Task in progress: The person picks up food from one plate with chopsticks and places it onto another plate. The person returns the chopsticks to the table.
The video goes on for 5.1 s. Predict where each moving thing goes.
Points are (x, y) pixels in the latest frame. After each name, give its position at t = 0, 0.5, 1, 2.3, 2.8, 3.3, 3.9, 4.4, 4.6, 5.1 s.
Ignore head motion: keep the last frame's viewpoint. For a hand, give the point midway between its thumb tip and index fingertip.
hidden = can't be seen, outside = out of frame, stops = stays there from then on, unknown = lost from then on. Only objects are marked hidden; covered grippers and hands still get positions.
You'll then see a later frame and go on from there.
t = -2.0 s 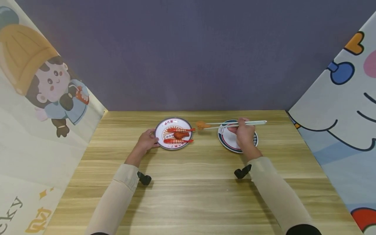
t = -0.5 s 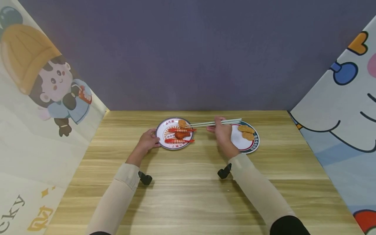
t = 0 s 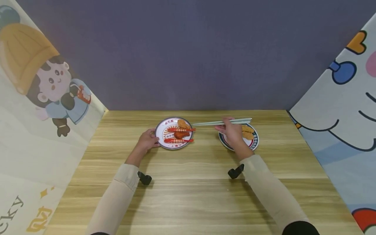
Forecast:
pale green pair of chopsticks: (222, 123) (241, 122) (263, 123) (273, 128) (272, 130) (268, 131) (276, 131) (269, 130) (265, 130) (255, 128)
golden fried chicken wing: (248, 129) (248, 129) (248, 129) (248, 129) (248, 129) (248, 129) (242, 128) (235, 126) (231, 126) (222, 125)
right hand: (227, 120) (243, 117) (265, 117) (277, 122) (276, 124) (271, 124) (283, 127) (276, 126) (272, 125) (261, 122)

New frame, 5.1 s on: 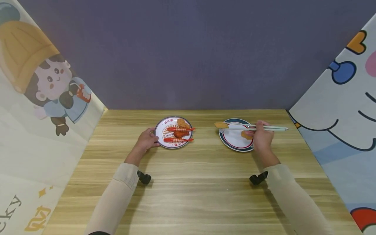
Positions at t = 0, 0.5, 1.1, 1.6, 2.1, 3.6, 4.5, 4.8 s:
pale green pair of chopsticks: (255, 128) (242, 126) (219, 127) (203, 128) (193, 131) (222, 124) (256, 129) (267, 130)
golden fried chicken wing: (222, 125) (209, 126) (189, 129) (174, 131) (167, 134) stops
right hand: (261, 122) (248, 120) (224, 121) (207, 121) (196, 124) (225, 117) (258, 122) (268, 124)

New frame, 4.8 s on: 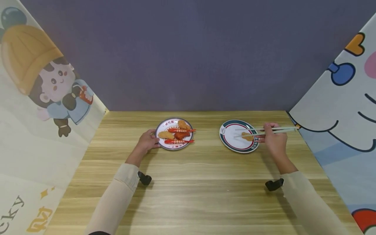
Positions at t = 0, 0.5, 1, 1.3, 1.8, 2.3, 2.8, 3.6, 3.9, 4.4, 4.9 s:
pale green pair of chopsticks: (267, 131) (275, 133) (275, 132) (278, 135) (276, 134) (268, 131) (253, 127) (218, 121) (210, 121) (197, 119) (195, 121)
golden fried chicken piece: (247, 136) (247, 136) (246, 138) (246, 138) (243, 136) (235, 131) (221, 127) (190, 125) (182, 124) (172, 123) (169, 124)
right hand: (268, 125) (277, 126) (279, 126) (284, 129) (283, 128) (273, 125) (258, 120) (224, 114) (214, 114) (198, 112) (198, 114)

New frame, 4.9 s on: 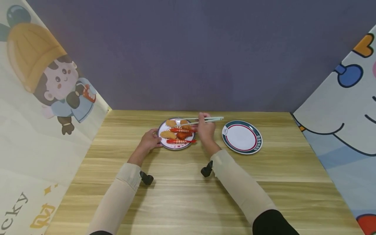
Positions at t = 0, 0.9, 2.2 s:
pale green pair of chopsticks: (198, 121) (213, 126) (213, 177)
right hand: (201, 114) (212, 121) (213, 178)

